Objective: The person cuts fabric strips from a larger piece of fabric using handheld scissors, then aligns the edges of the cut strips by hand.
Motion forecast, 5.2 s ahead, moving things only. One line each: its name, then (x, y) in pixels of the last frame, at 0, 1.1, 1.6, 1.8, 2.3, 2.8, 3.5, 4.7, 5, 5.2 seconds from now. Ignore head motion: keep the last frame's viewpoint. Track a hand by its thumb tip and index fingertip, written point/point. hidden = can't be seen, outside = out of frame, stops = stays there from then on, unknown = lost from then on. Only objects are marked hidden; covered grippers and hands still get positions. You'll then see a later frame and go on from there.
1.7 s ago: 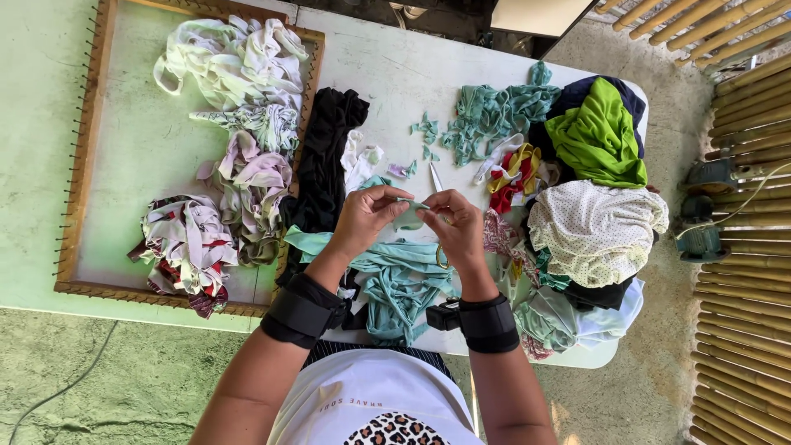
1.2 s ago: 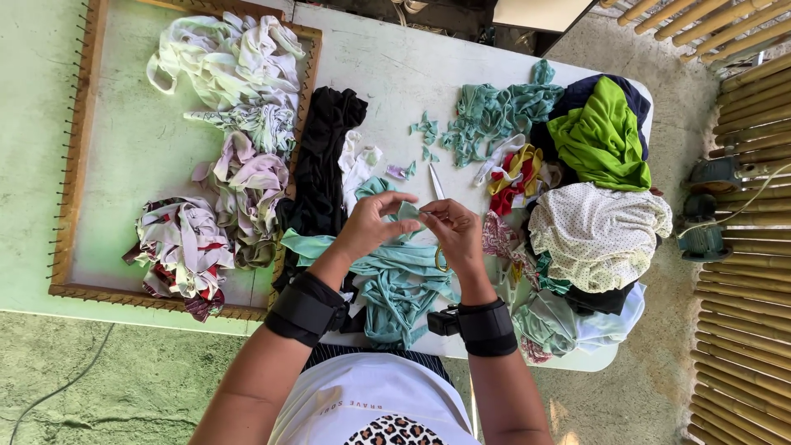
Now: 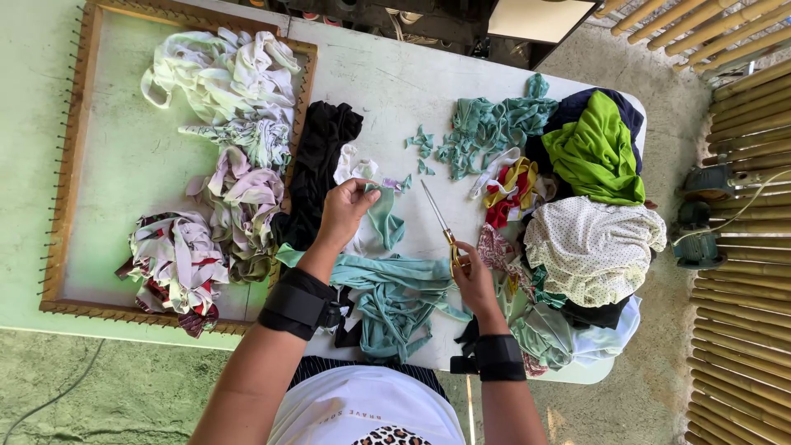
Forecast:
gold-handled scissors: (447, 232) (415, 220) (439, 173) (438, 171) (417, 220) (423, 209) (435, 188) (409, 223) (410, 218) (409, 214)
left hand: (377, 194)/(376, 189) (387, 187)/(389, 185) (416, 215)/(405, 204) (419, 229)/(412, 209) (371, 189)/(373, 184) (396, 214)/(394, 211) (406, 228)/(404, 222) (380, 191)/(381, 189) (383, 185)/(385, 185) (385, 182)/(387, 183)
right hand: (452, 267)/(456, 243) (412, 267)/(424, 229) (424, 219)/(444, 183) (420, 213)/(443, 178) (414, 270)/(424, 226) (404, 256)/(428, 215) (415, 233)/(436, 199) (405, 269)/(418, 227) (404, 261)/(415, 223) (404, 253)/(413, 222)

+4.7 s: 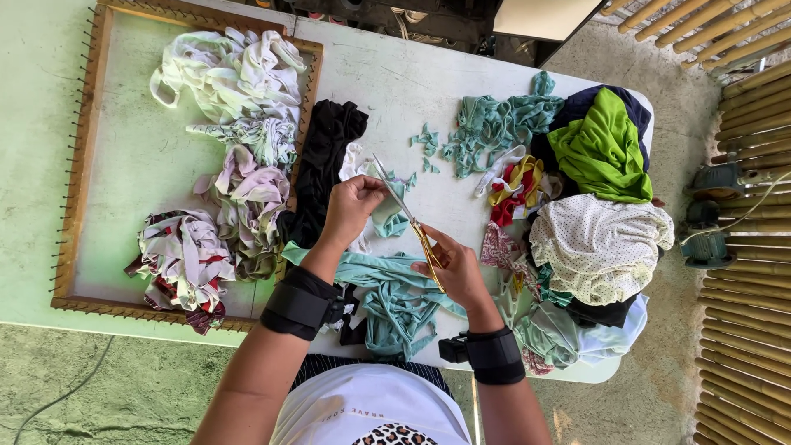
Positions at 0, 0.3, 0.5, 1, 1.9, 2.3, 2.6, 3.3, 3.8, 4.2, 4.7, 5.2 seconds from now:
gold-handled scissors: (414, 222) (415, 218) (414, 214) (417, 233) (438, 191) (445, 183) stops
long teal fabric strip: (392, 213) (391, 213) (392, 212) (345, 198) (350, 194) (357, 195) (364, 198) (347, 196) (356, 202) (361, 205) (365, 215) (376, 187)
left hand: (385, 191)/(386, 189) (388, 186)/(390, 185) (390, 183)/(392, 183) (288, 152)/(290, 154) (315, 173)/(313, 171) (334, 187)/(332, 181) (352, 190)/(347, 184) (320, 181)/(309, 179) (360, 220)/(362, 213) (201, 182)/(203, 183) (362, 223)/(359, 203) (265, 181)/(256, 177)
right hand: (410, 269)/(422, 226) (409, 260)/(420, 223) (408, 253)/(417, 222) (430, 266)/(423, 235) (443, 222)/(445, 193) (442, 214)/(448, 188) (446, 223)/(449, 193) (444, 185)/(442, 181) (367, 219)/(364, 209) (527, 197)/(524, 195) (533, 211)/(534, 205) (594, 232)/(597, 225)

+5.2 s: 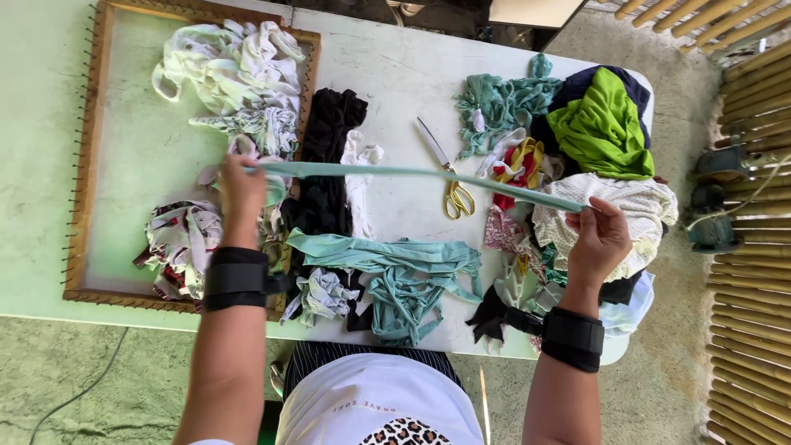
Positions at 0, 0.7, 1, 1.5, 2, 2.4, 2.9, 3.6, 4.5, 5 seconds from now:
long teal fabric strip: (371, 171) (305, 208) (330, 208) (292, 207) (319, 206) (314, 207) stops
left hand: (260, 169)/(251, 166) (418, 192)/(420, 203) (339, 165)/(344, 188) (357, 189)/(358, 208) (436, 227)/(431, 216) (417, 220)/(411, 214) (405, 209)/(400, 206) (399, 209)/(408, 197) (421, 210)/(423, 196) (410, 206)/(409, 202)
right hand: (587, 207)/(591, 199) (453, 194)/(454, 185) (476, 240)/(478, 233) (472, 233)/(475, 230) (448, 210)/(454, 199) (431, 198)/(419, 201) (414, 207)/(400, 213) (439, 191)/(429, 195) (425, 205)/(420, 206) (425, 205)/(425, 205)

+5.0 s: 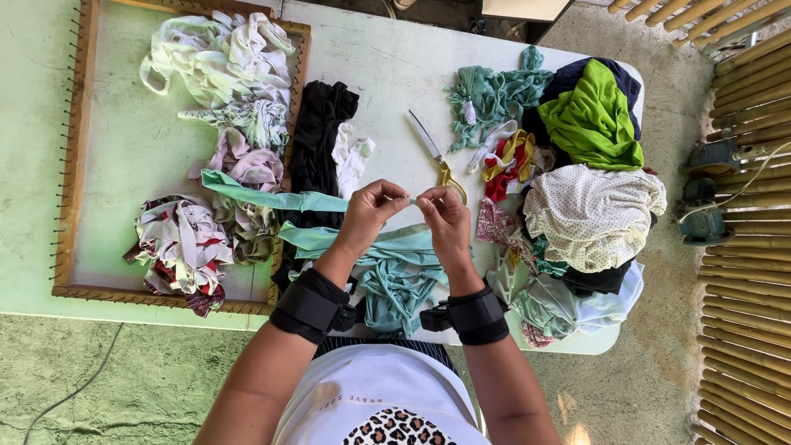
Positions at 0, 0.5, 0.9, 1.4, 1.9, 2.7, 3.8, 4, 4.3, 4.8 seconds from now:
left hand: (406, 201)/(405, 198) (417, 209)/(414, 205) (403, 195)/(404, 193) (392, 198)/(396, 198) (408, 208)/(408, 207) (400, 211)/(403, 208) (408, 216)/(403, 214) (403, 207)/(401, 206) (403, 203)/(403, 202) (406, 204)/(402, 200)
right hand: (421, 201)/(421, 200) (418, 197)/(416, 199) (406, 216)/(409, 200) (401, 220)/(404, 213) (415, 208)/(417, 207) (408, 216)/(408, 206) (414, 215)/(414, 209) (409, 214)/(407, 205) (408, 209)/(410, 203) (412, 208)/(414, 203)

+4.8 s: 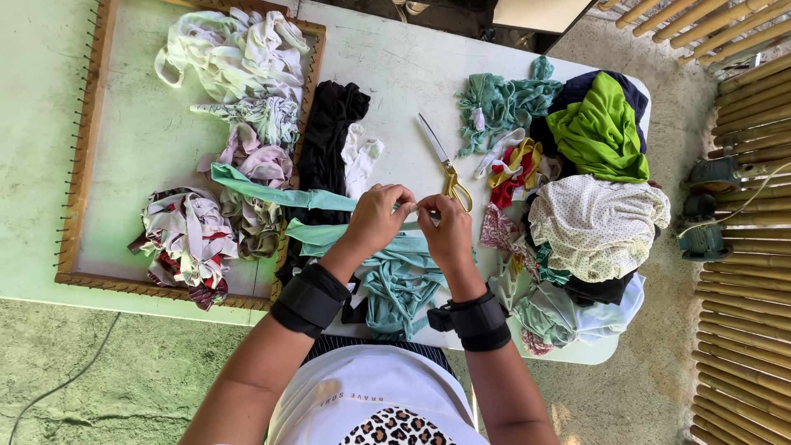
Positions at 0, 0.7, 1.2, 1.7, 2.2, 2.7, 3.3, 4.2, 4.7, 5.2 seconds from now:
gold-handled scissors: (449, 166) (449, 166) (449, 166) (449, 166) (449, 166) (449, 166) (449, 166) (449, 166) (453, 174) (441, 182)
left hand: (414, 206)/(410, 202) (408, 205)/(410, 208) (416, 202)/(413, 203) (411, 216)/(400, 216) (399, 212)/(396, 214) (412, 217)/(413, 217) (406, 215)/(409, 224) (409, 220)/(404, 226) (397, 196)/(395, 192) (394, 182)/(395, 179)
right hand: (420, 210)/(422, 206) (422, 208)/(418, 205) (429, 216)/(427, 204) (414, 220)/(408, 229) (415, 218)/(412, 222) (417, 216)/(424, 216) (421, 224)/(426, 232) (413, 217)/(415, 217) (460, 215)/(462, 202) (435, 225)/(451, 192)

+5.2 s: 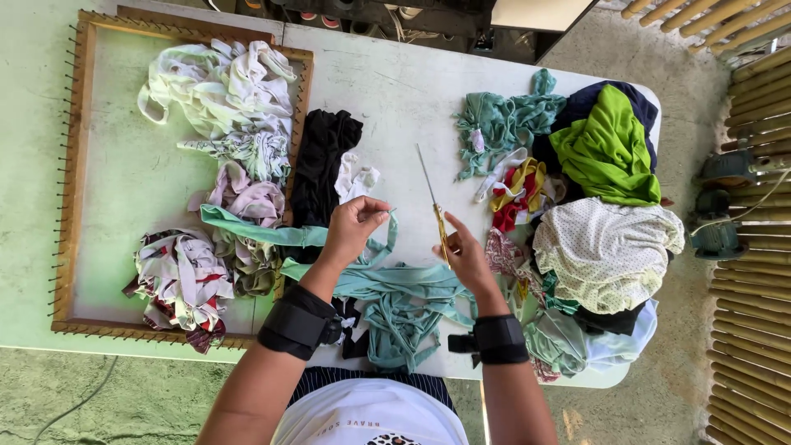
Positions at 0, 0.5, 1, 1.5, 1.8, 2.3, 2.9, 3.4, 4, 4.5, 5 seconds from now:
gold-handled scissors: (436, 208) (416, 241) (420, 237) (444, 202) (437, 186) (410, 240) (412, 236) (442, 210) (440, 204) stops
long teal fabric strip: (307, 236) (304, 236) (302, 245) (303, 246) (303, 243) (298, 250) (303, 242) (299, 235) (302, 237) (335, 190) (275, 218)
left hand: (386, 214)/(387, 210) (393, 215)/(391, 210) (397, 216)/(393, 213) (404, 232)/(418, 222) (402, 235)/(408, 221) (390, 214)/(386, 209) (398, 210)/(394, 206) (381, 218)/(370, 207) (383, 226)/(388, 216) (283, 160)/(288, 151) (83, 187)/(67, 174)
right hand: (432, 251)/(448, 214) (416, 292)/(422, 242) (417, 284)/(424, 244) (416, 246)/(438, 206) (412, 233)/(437, 195) (403, 288)/(414, 245) (407, 279)/(415, 243) (438, 243)/(450, 216) (436, 246)/(447, 207) (397, 252)/(393, 246) (455, 253)/(451, 254)

